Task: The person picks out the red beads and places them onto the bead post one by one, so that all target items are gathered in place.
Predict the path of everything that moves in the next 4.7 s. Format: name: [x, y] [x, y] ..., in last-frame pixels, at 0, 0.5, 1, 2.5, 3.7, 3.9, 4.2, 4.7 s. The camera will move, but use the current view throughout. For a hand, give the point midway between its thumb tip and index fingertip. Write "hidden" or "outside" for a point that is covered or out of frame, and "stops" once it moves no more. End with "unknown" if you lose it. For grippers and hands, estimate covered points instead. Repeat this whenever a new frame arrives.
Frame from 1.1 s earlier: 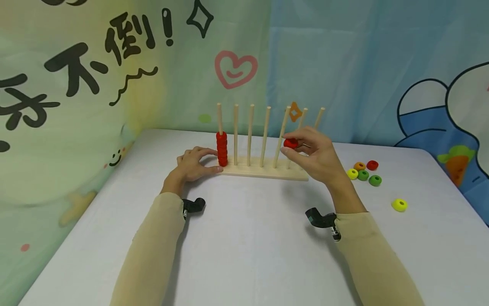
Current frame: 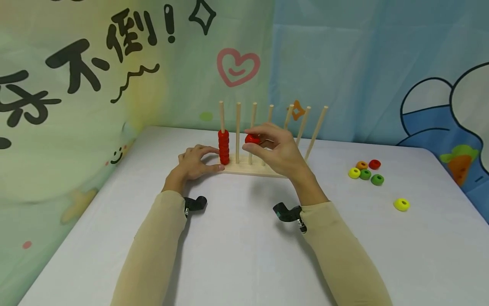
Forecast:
red wooden bead: [253, 139] [241, 135] [235, 130] [222, 103] [223, 128] stops
right hand: [252, 142] [240, 139] [236, 132] [221, 103] [253, 145] [266, 150] [284, 151] [304, 152]

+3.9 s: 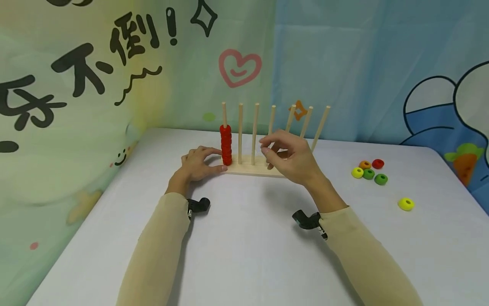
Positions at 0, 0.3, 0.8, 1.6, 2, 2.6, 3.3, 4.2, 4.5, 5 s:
red wooden bead: [377, 164] [377, 164] [377, 164] [377, 164] [377, 164] [377, 164] [377, 164] [385, 165] [391, 165] [395, 162]
right hand: [267, 150] [286, 151] [306, 152] [347, 155] [358, 152] [371, 157] [379, 161] [384, 166] [390, 163] [390, 159]

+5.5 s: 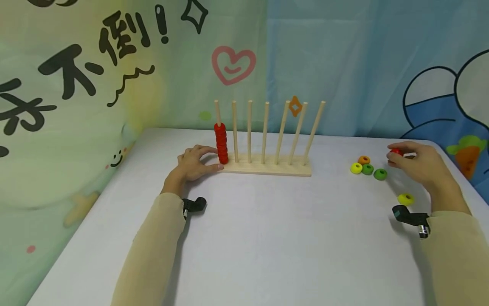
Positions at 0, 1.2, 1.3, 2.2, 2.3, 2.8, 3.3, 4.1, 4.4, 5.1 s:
red wooden bead: [396, 154] [375, 150] [369, 150] [344, 147] [340, 148] [320, 147] [297, 149] [268, 139] [257, 138] [239, 136]
right hand: [390, 150] [370, 147] [363, 148] [338, 148] [336, 147] [319, 149] [298, 152] [269, 143] [259, 140] [243, 139]

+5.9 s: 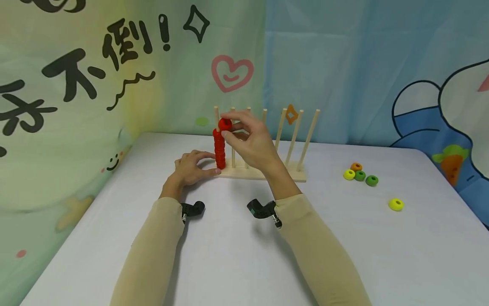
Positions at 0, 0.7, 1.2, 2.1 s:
red wooden bead: [225, 125] [221, 105] [216, 109] [217, 126]
right hand: [229, 126] [224, 108] [219, 108] [252, 151]

